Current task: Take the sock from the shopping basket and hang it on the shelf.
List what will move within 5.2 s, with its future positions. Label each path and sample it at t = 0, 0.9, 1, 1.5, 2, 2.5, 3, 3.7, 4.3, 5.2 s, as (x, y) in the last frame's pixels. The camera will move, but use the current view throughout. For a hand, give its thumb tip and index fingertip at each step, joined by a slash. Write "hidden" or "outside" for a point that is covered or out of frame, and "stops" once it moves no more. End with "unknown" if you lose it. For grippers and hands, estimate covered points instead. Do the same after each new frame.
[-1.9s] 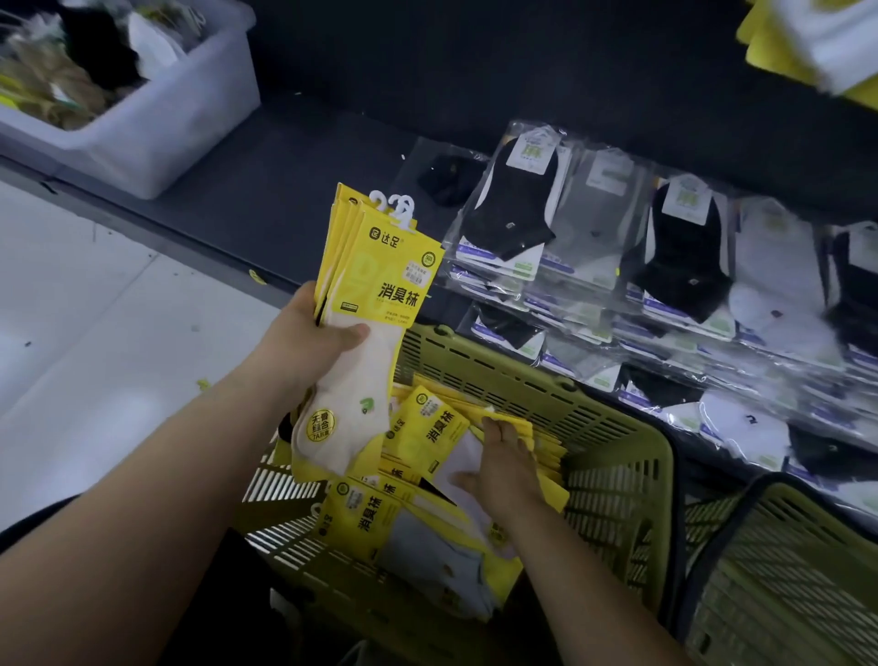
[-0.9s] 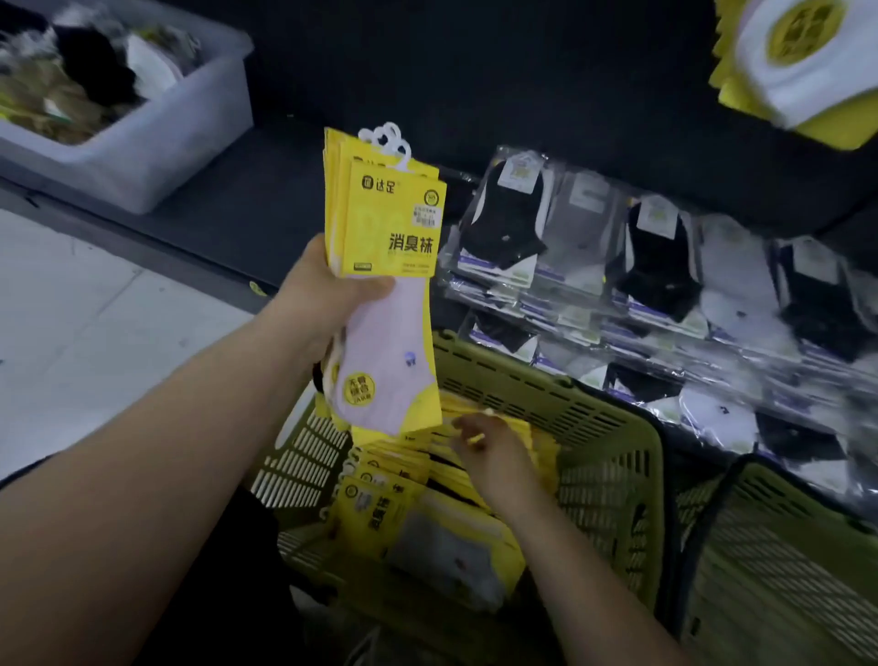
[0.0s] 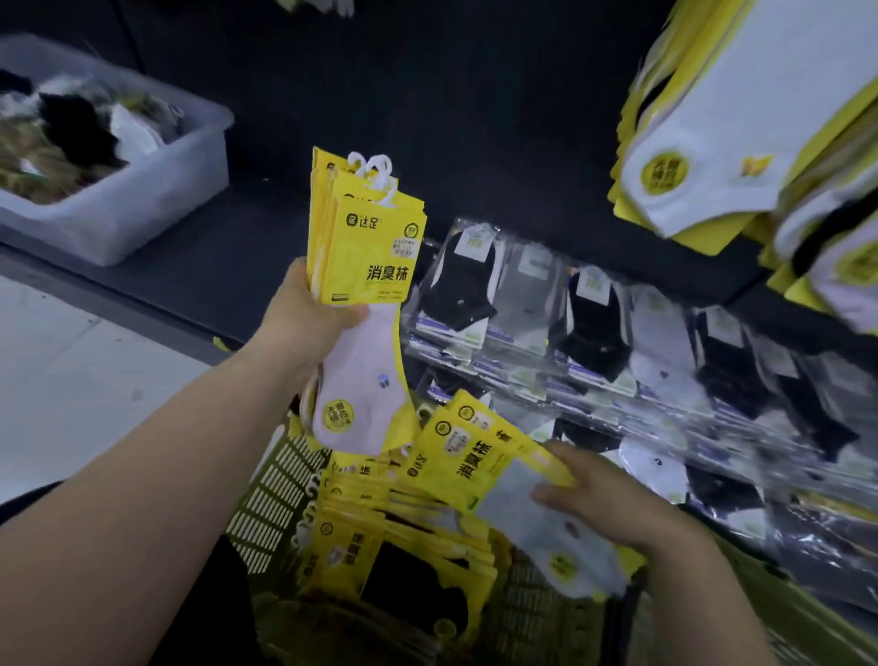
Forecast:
grey sock pack with red emblem: (521, 497) (480, 219) (483, 211) (535, 159) outside outside outside hidden hidden hidden
cream sock pack with green emblem: hidden hidden hidden (457, 132) (422, 111) (413, 121) (483, 126) outside outside hidden
black sock pack with yellow emblem: hidden hidden hidden hidden hidden hidden (398, 119) (391, 98) (414, 99) outside
lilac sock pack: (365, 323) hidden hidden hidden hidden hidden hidden hidden hidden (416, 133)
left hand: (364, 299)/(336, 267) (425, 103)/(438, 136) (426, 92)/(441, 122) (502, 102)/(462, 73) (413, 35)/(382, 9) (408, 25)/(392, 15) (431, 2)/(439, 18) outside outside outside/(395, 8)
right hand: (528, 488)/(524, 452) (489, 155)/(489, 163) (494, 146)/(504, 137) outside outside outside outside outside outside outside

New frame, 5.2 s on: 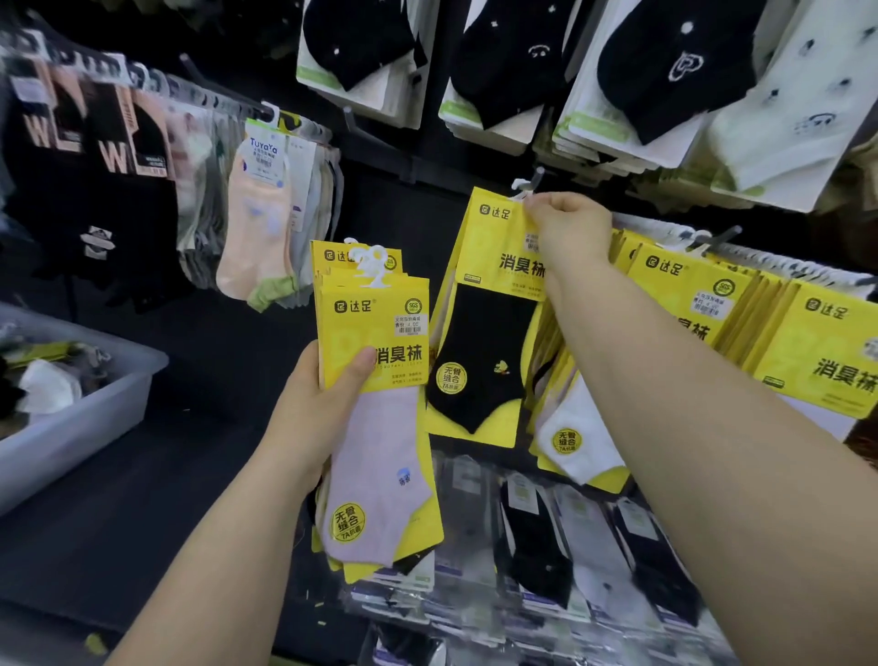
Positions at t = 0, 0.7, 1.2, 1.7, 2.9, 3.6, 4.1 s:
black sock pack with yellow emblem: (491, 319) (501, 272) hidden hidden hidden hidden hidden
lilac sock pack: (377, 419) (396, 424) (510, 334) (485, 303) hidden hidden hidden
cream sock pack with green emblem: hidden hidden (387, 417) (370, 415) (493, 318) (512, 248) hidden
black sock pack with yellow emblem: hidden hidden hidden hidden (371, 418) (449, 425) (490, 317)
left hand: (373, 348)/(362, 338) (392, 351)/(376, 326) (380, 349)/(374, 339) (363, 340)/(354, 333) (356, 344)/(363, 337) (385, 350)/(399, 338) (354, 344)/(367, 340)
right hand: (530, 198)/(524, 199) (390, 306)/(435, 287) (564, 213)/(573, 208) (498, 246)/(535, 229) (533, 208)/(545, 197) (472, 299)/(492, 274) (530, 203)/(524, 190)

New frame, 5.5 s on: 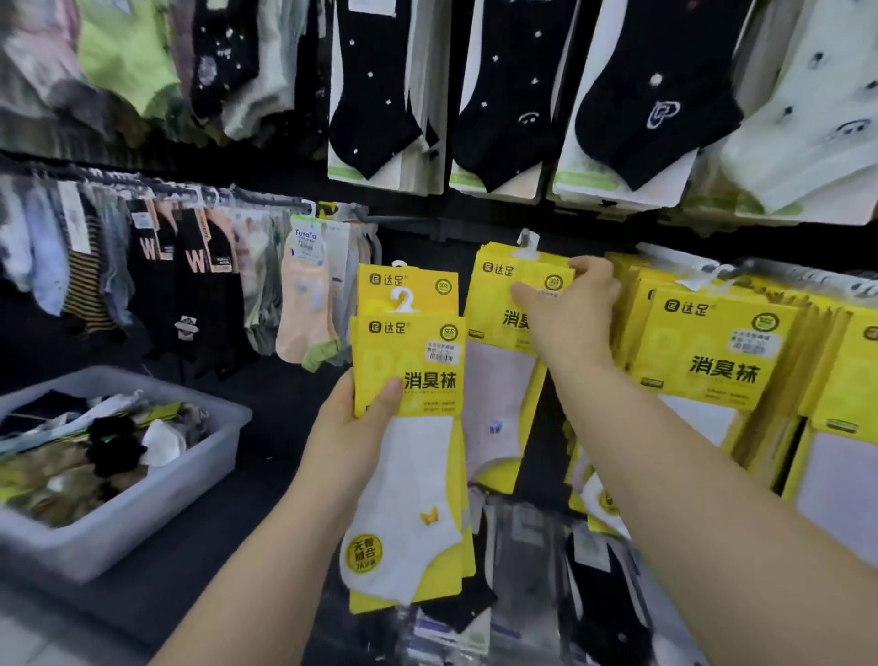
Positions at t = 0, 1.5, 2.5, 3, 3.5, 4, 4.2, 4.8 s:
white sock pack with butterfly: (409, 460) (491, 357) hidden hidden hidden hidden hidden hidden
grey sock pack with red emblem: hidden (390, 476) (499, 354) (509, 274) hidden hidden hidden hidden
plain black sock pack: (407, 291) (405, 311) (420, 415) (490, 425) (540, 368) (519, 344) (522, 322) (513, 327)
left hand: (397, 375)/(404, 360) (369, 392)/(387, 388) (363, 390)/(390, 383) (434, 411)/(454, 406) (488, 453)/(463, 376) (466, 449)/(456, 388) (464, 450)/(457, 395) (460, 625)/(470, 616)
right hand: (519, 280)/(565, 258) (489, 305)/(524, 279) (514, 281)/(551, 254) (484, 286)/(483, 292) (525, 214)/(518, 232) (507, 304)/(509, 261) (510, 297)/(516, 258) (478, 606)/(479, 580)

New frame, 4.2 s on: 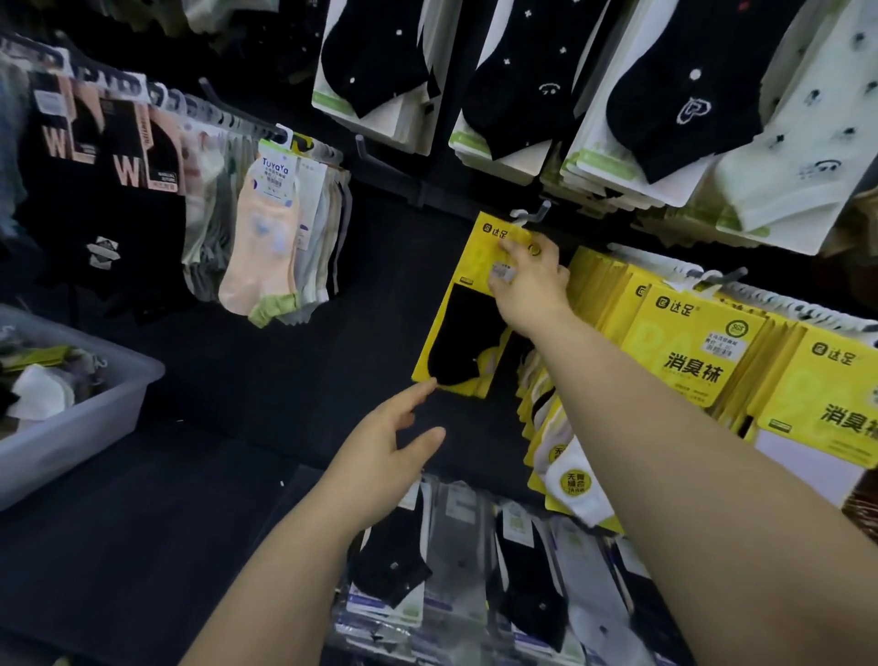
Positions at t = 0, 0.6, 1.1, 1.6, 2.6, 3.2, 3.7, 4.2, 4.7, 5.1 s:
left hand: (440, 425)/(436, 367) (411, 599)/(421, 591) outside outside outside outside outside outside (307, 599)/(334, 610) (394, 571)/(366, 553)
right hand: (494, 274)/(503, 236) (431, 580)/(431, 555) outside outside outside outside outside outside (402, 606)/(409, 605) (438, 495)/(467, 466)

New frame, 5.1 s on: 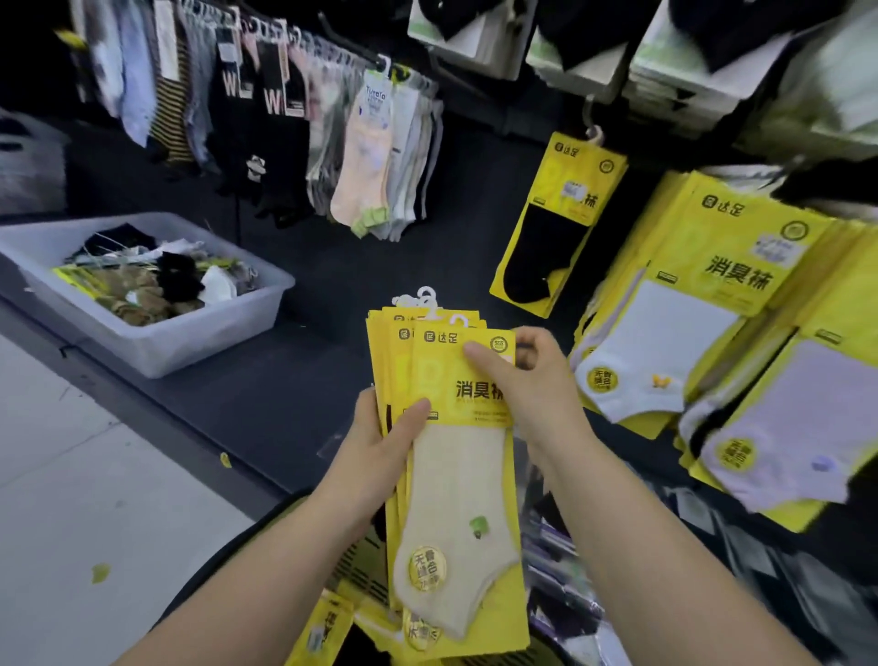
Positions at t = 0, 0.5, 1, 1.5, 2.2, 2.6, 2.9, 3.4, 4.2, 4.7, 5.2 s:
cream sock pack with green emblem: (460, 488) (542, 309) (573, 233) (565, 225) (553, 168) (558, 143) (541, 108) (502, 40) (502, 40) hidden hidden
pale blue sock pack: hidden (434, 391) (389, 326) (406, 301) (424, 289) (431, 300) (427, 292) (433, 302) (529, 298) (549, 257) (536, 202)
black sock pack with round sticker: hidden hidden hidden hidden hidden hidden hidden hidden (436, 302) (399, 287) (428, 295)
left hand: (423, 395)/(409, 390) (430, 320)/(403, 308) (388, 268)/(362, 249) (401, 240)/(381, 227) (425, 227)/(411, 219) (433, 237)/(417, 228) (430, 225)/(416, 220) (428, 229)/(417, 230) (441, 240)/(433, 237) (399, 226)/(388, 216) (427, 230)/(421, 226)
right hand: (462, 347)/(494, 337) (586, 175)/(586, 179) (609, 120)/(607, 140) (612, 129)/(604, 133) (600, 99)/(592, 95) (603, 95)/(590, 96) (589, 83)/(572, 91) (623, 143)/(637, 138) (601, 180)/(604, 168) (604, 140)/(602, 146) (513, 168)/(540, 176)

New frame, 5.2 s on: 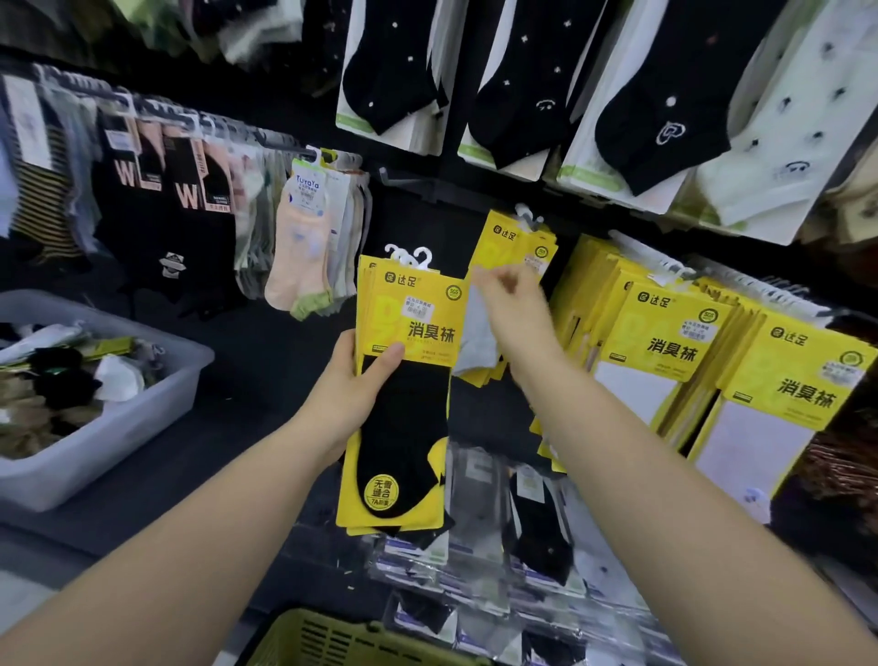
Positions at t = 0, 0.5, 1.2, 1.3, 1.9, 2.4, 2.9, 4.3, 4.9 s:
black sock pack with round sticker: (405, 398) (488, 396) (498, 301) (502, 299) (502, 299) hidden hidden hidden hidden
black sock pack with yellow emblem: hidden (420, 418) (403, 420) (413, 418) (502, 388) (494, 303) (524, 252) stops
cream sock pack with green emblem: hidden hidden hidden hidden (403, 409) (382, 402) (461, 406) (499, 371) (515, 368)
bunch of black sock packs: hidden hidden hidden hidden (399, 269) (386, 260) (400, 392) (391, 404) (363, 431)
left hand: (399, 339)/(389, 332) (425, 344)/(413, 329) (397, 346)/(385, 332) (408, 344)/(396, 330) (399, 342)/(389, 326) (384, 336)/(371, 317) (415, 338)/(418, 329) (378, 343)/(381, 331) (353, 370)/(355, 355)
right hand: (471, 269)/(492, 269) (509, 300)/(536, 279) (540, 251)/(570, 242) (514, 259)/(538, 254) (543, 267)/(542, 266) (539, 237)/(556, 231) (494, 297)/(509, 290) (538, 267)/(535, 267) (541, 230)/(531, 248)

